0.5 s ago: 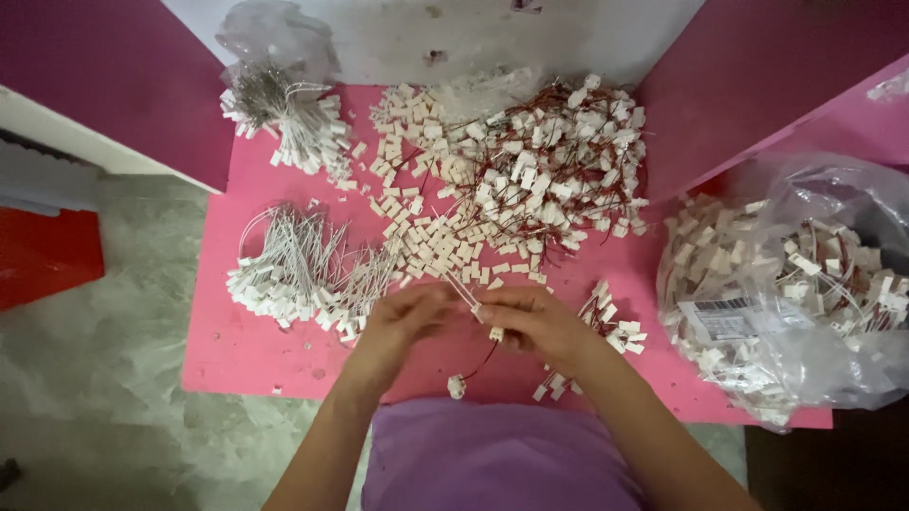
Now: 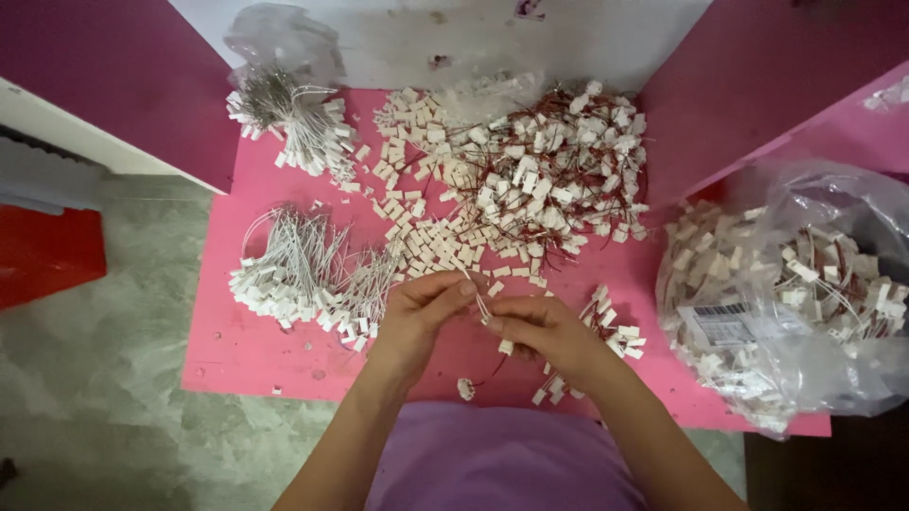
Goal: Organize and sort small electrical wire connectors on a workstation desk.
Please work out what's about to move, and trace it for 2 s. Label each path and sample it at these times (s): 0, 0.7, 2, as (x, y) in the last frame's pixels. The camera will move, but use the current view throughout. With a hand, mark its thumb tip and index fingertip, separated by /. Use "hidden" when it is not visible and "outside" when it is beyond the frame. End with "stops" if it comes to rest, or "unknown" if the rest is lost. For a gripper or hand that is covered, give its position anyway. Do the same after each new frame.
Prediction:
white connector with red wires: (496, 363) (530, 311) (540, 307)
white two-wire lead: (479, 301) (488, 327) hidden
left hand: (467, 288)/(478, 283) (501, 300)/(506, 308) (516, 323)/(510, 336)
right hand: (494, 325)/(479, 318) (535, 281)/(519, 273) (551, 281)/(540, 290)

